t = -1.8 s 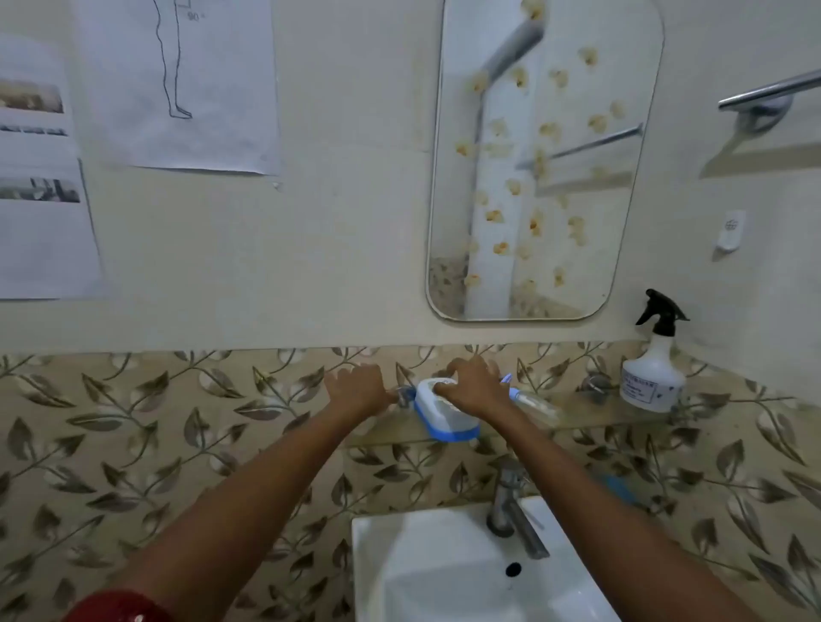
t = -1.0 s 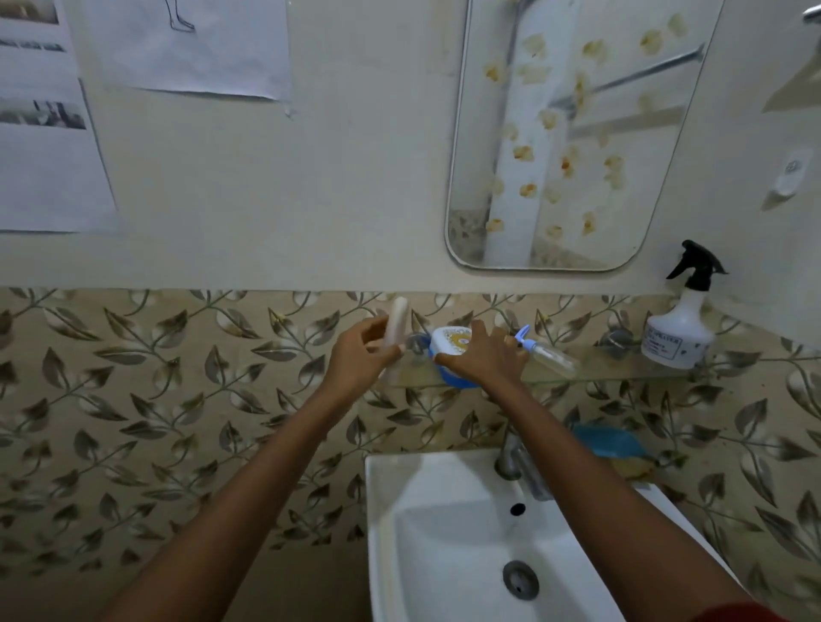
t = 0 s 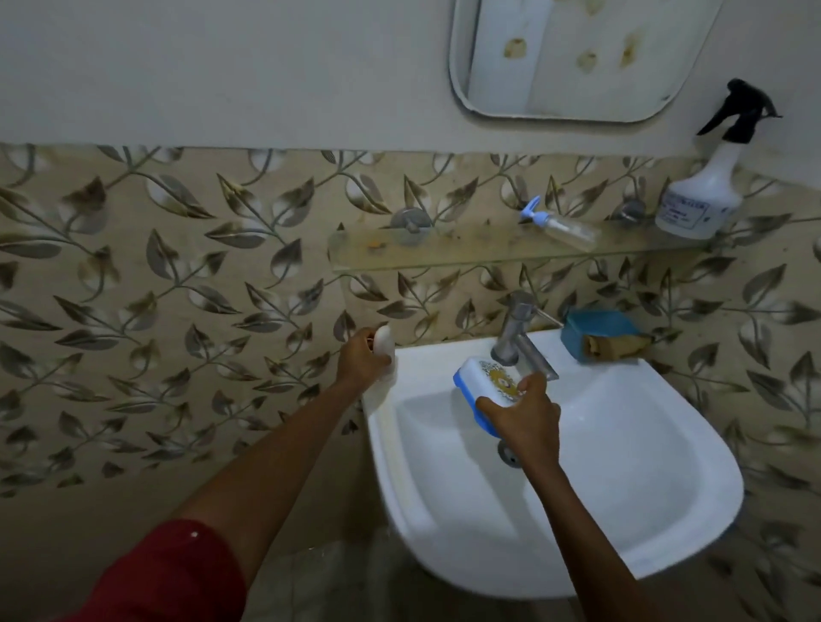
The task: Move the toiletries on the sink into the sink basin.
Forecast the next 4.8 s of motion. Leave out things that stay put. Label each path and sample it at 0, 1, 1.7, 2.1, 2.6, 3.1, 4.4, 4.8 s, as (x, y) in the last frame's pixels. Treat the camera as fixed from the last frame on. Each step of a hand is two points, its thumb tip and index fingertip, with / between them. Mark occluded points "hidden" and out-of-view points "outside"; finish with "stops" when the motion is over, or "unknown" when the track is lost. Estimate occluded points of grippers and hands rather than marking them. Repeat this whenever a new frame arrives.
small white squeeze tube: (384, 349) (393, 349) hidden hidden hidden hidden (396, 334) (396, 334)
white and blue soap box: (490, 391) (445, 359) (453, 354) stops
small clear bottle with blue pump: (564, 228) (564, 228) (564, 228) (564, 228) (556, 220) (516, 348) (495, 341) (465, 351)
left hand: (391, 361)/(379, 337) (401, 362)/(387, 337) (415, 313)/(412, 296) (471, 290)/(474, 278) (449, 309)/(456, 313) (426, 334)/(439, 332) (452, 338)/(463, 335) (427, 336)/(440, 330)
right hand: (474, 401)/(515, 387) (432, 378)/(467, 361) (489, 345)/(492, 337) (606, 237)/(605, 228) (565, 223)/(567, 218) (507, 363)/(512, 342) (495, 345)/(501, 352) (480, 356)/(484, 355)

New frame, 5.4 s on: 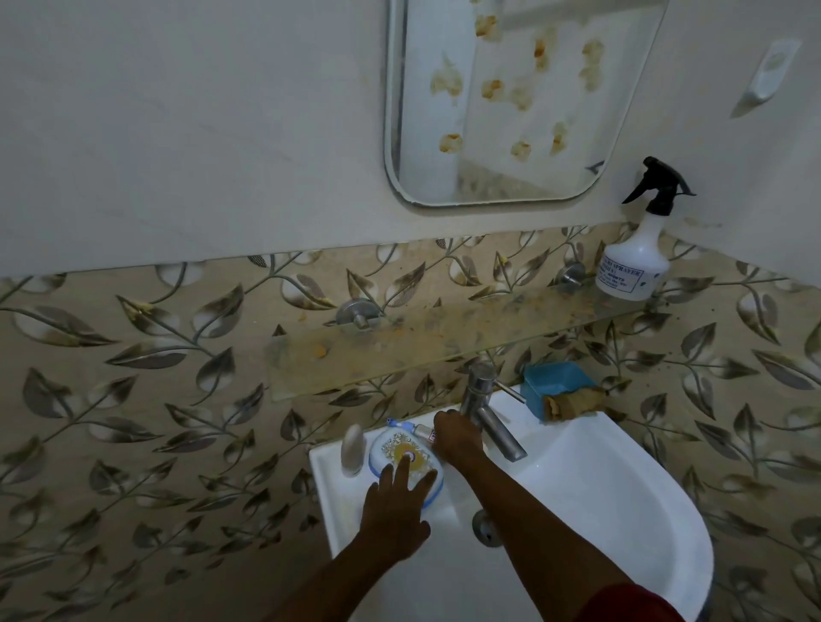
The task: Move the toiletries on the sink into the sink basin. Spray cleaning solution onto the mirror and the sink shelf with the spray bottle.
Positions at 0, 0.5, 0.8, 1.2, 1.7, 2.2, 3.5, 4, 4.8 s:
white and blue soap box: (405, 463) (407, 462) (410, 454) (409, 440) (424, 451) stops
small clear bottle with blue pump: (421, 432) (450, 419) (454, 426) stops
white spray bottle with black trigger: (639, 246) (639, 246) (639, 246) (639, 246) (639, 246) (639, 246) (615, 136) (586, 33) outside
left hand: (428, 514)/(431, 458) (422, 505)/(425, 457) (405, 536)/(420, 482) (407, 521)/(417, 469) (440, 453)/(447, 429) (483, 374)/(500, 375) (693, 189)/(599, 97) (684, 55)/outside outside
right hand: (441, 430)/(441, 419) (439, 440)/(453, 423) (446, 437)/(451, 431) (435, 444)/(443, 434) (488, 455)/(483, 446) (599, 350)/(590, 354) (668, 30)/(694, 6) outside outside

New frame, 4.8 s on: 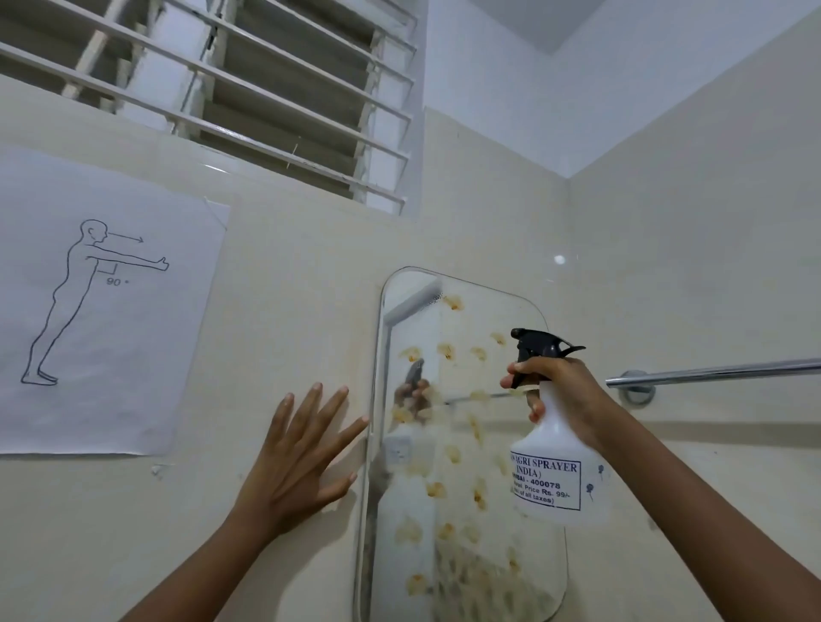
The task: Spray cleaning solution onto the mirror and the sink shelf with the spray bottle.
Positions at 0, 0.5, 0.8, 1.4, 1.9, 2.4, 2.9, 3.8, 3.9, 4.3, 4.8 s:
white spray bottle with black trigger: (554, 446) (620, 468) (641, 504) (587, 566) outside outside outside outside outside outside outside
left hand: (351, 473)/(361, 414) (349, 489)/(365, 428) (349, 484)/(362, 427) (346, 483)/(361, 428) (347, 481)/(362, 427) (347, 478)/(363, 426) (348, 476)/(364, 426) (318, 598)/(329, 548) outside outside outside
right hand: (517, 368)/(511, 372) (587, 402)/(579, 400) (607, 429)/(599, 432) (532, 473)/(520, 471) (600, 545)/(587, 541) (585, 621)/outside outside outside outside outside outside

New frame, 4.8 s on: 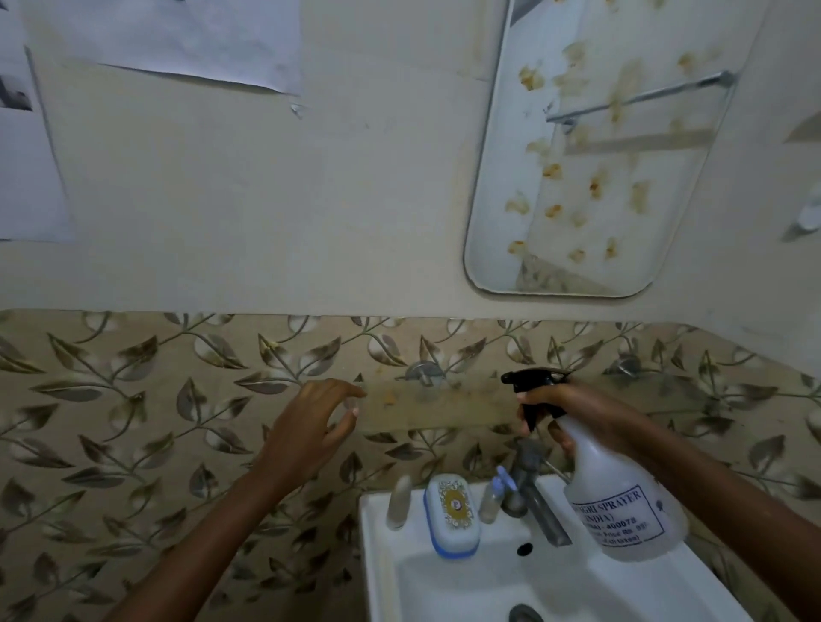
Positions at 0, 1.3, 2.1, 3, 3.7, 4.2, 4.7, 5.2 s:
white spray bottle with black trigger: (611, 481) (778, 493) (653, 489) (554, 516) (730, 502) (677, 575) (587, 516) (563, 471)
left hand: (358, 406)/(364, 397) (425, 397)/(425, 385) (423, 400)/(420, 387) (394, 378)/(415, 369) (404, 386)/(418, 376) (406, 387)/(417, 372) (410, 386)/(416, 363) (418, 389)/(413, 356)
right hand: (521, 398)/(516, 415) (735, 408)/(730, 413) (578, 397)/(575, 414) (490, 417)/(485, 423) (716, 422)/(710, 430) (668, 500)/(664, 511) (595, 462)/(605, 481) (561, 435)/(565, 448)

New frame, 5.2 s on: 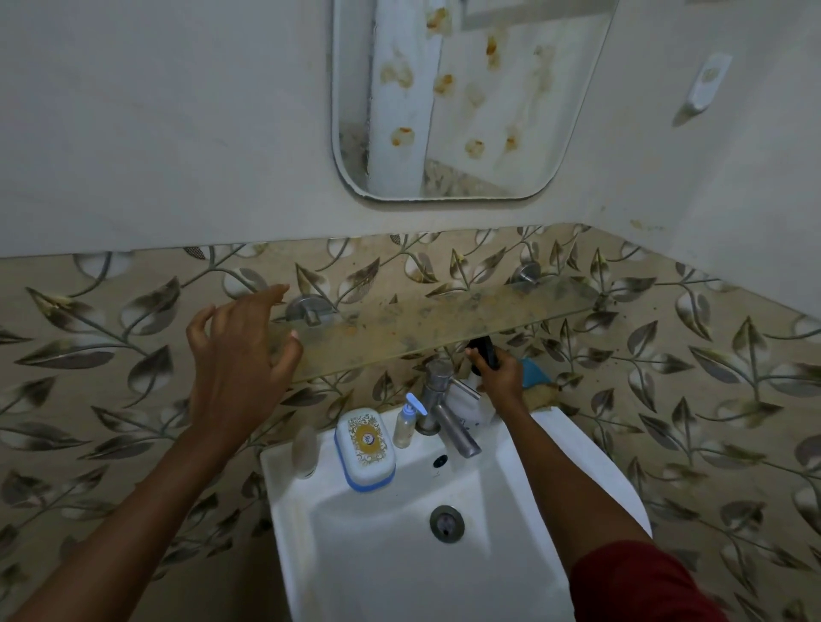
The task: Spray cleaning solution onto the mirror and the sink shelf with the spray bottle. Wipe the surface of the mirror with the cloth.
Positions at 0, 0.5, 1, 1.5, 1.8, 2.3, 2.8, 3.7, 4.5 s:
brown cloth: (540, 395) (540, 395) (521, 402) (546, 392) (542, 387) (514, 369) (556, 358) (591, 290) (467, 27)
left hand: (294, 334)/(284, 293) (293, 335)/(279, 284) (389, 378)/(407, 351) (441, 428)/(456, 434) (433, 429)/(449, 432) (426, 429)/(444, 436) (439, 413)/(460, 412) (503, 299)/(509, 281) (324, 14)/outside
right hand: (468, 351)/(473, 363) (470, 375)/(475, 363) (528, 402)/(535, 408) (516, 400)/(514, 397) (517, 386)/(516, 389) (530, 367)/(532, 368) (574, 340)/(563, 334) (560, 310)/(489, 286) (418, 120)/(429, 128)

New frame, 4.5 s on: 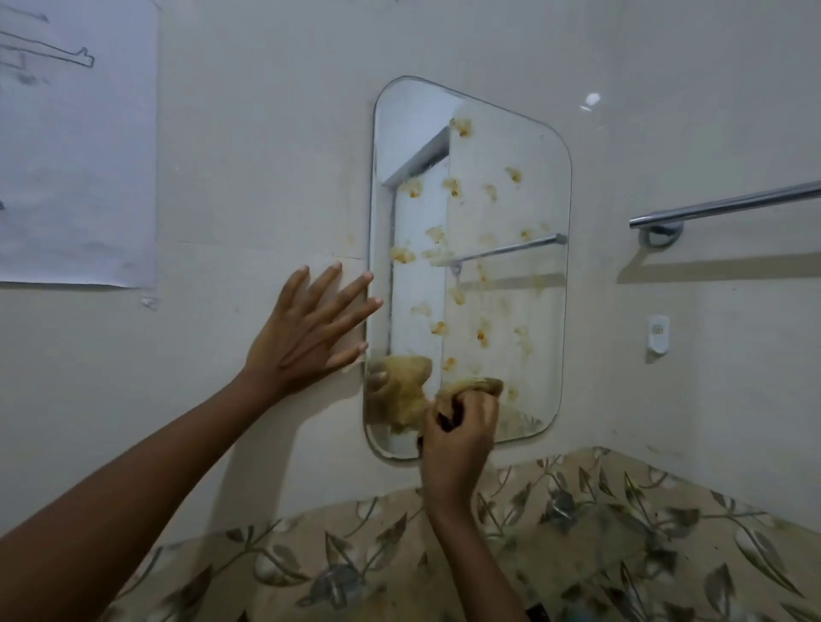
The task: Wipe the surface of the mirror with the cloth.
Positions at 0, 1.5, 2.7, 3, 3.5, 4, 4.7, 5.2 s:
brown cloth: (459, 404) (465, 333) (483, 262) (409, 266) (414, 371) (532, 335) (388, 200) (521, 309)
right hand: (432, 403)/(441, 412) (451, 317)/(482, 291) (470, 237)/(503, 215) (379, 262)/(392, 220) (393, 388)/(398, 348) (531, 318)/(555, 312) (364, 208)/(361, 165) (514, 299)/(542, 282)

